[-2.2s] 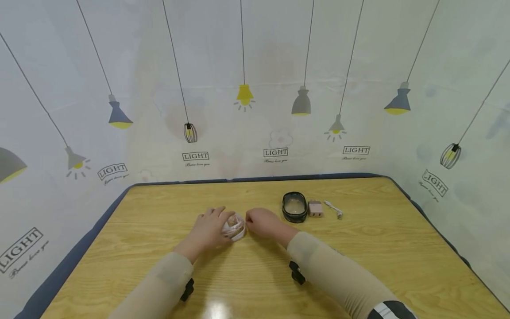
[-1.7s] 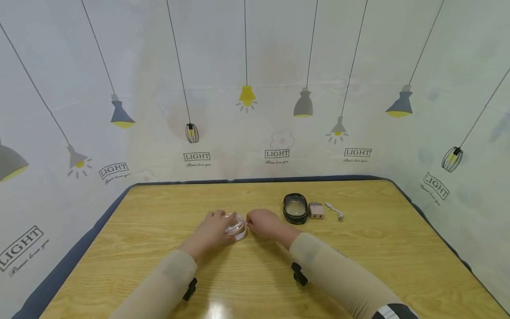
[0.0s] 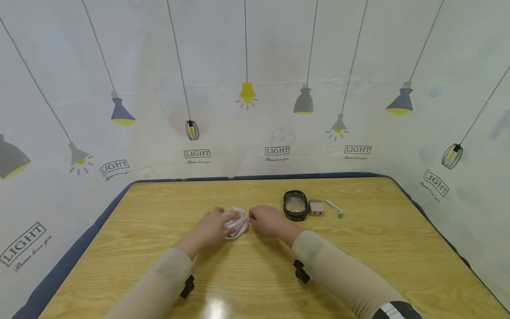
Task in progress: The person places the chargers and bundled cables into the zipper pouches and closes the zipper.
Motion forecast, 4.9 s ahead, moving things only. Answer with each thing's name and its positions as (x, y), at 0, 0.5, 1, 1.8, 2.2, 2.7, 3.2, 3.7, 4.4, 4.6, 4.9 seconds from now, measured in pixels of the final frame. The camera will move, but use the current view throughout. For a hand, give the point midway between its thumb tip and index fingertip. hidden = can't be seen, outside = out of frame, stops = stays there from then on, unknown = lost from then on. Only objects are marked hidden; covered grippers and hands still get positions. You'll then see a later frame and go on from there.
left hand: (239, 218) (241, 217) (241, 217) (236, 223) (238, 222) (238, 222) (239, 222) (240, 220) (238, 218) (237, 213) (233, 209)
right hand: (251, 217) (250, 222) (248, 224) (247, 219) (249, 220) (248, 222) (246, 221) (244, 224) (243, 214) (242, 210) (241, 209)

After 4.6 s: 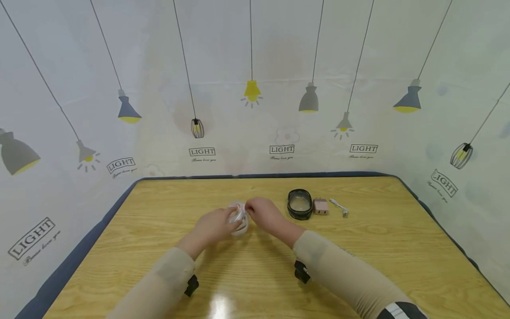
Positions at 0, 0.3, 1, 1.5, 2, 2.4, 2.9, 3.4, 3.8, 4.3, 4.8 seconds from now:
left hand: (241, 211) (237, 207) (242, 211) (243, 213) (240, 216) (238, 218) (237, 219) (236, 219) (235, 220) (234, 220) (242, 216)

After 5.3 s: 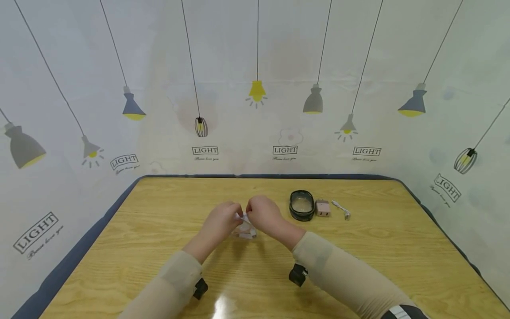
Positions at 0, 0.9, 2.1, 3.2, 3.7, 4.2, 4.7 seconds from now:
right hand: (251, 212) (254, 215) (258, 219) (255, 213) (255, 213) (257, 215) (253, 213)

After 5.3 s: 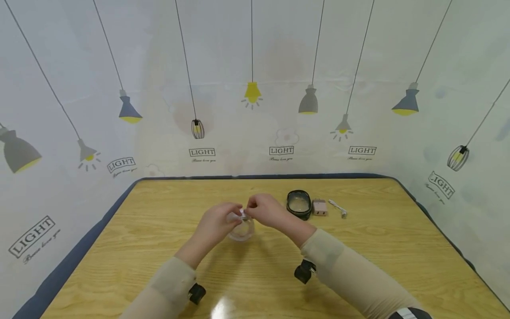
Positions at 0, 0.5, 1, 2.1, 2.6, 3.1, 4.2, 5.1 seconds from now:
left hand: (243, 212) (240, 218) (237, 222) (239, 214) (240, 212) (239, 214) (236, 216) (234, 220)
right hand: (247, 210) (247, 213) (250, 215) (247, 217) (246, 218) (248, 219) (246, 220) (242, 220)

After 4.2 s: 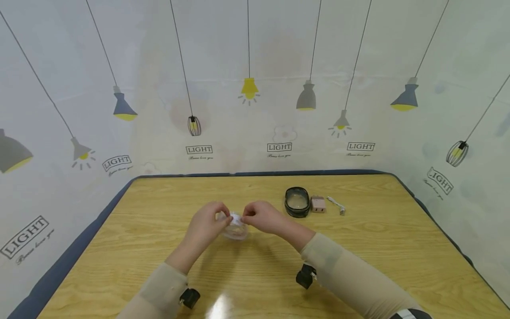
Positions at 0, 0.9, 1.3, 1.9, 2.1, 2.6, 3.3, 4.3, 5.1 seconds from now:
light pink clear zipper pouch: (234, 227) (234, 229) (233, 228) (232, 228) (232, 227) (232, 226) (235, 227) (238, 225) (235, 213)
left hand: (234, 214) (231, 218) (230, 218) (230, 216) (227, 215) (228, 215) (235, 214) (237, 216) (228, 201)
right hand: (243, 218) (240, 219) (241, 219) (239, 217) (238, 216) (236, 218) (240, 220) (244, 212) (249, 207)

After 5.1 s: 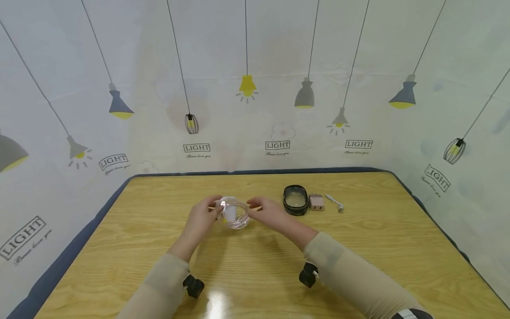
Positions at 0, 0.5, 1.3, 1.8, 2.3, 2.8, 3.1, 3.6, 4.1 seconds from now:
light pink clear zipper pouch: (233, 213) (233, 207) (230, 201) stops
left hand: (226, 200) (221, 201) (220, 199) (217, 199) (217, 192) (244, 188) (261, 194) (278, 202) (283, 203)
right hand: (247, 205) (244, 204) (240, 199) (240, 197) (246, 196) (267, 199) (281, 205) (301, 202) (300, 203)

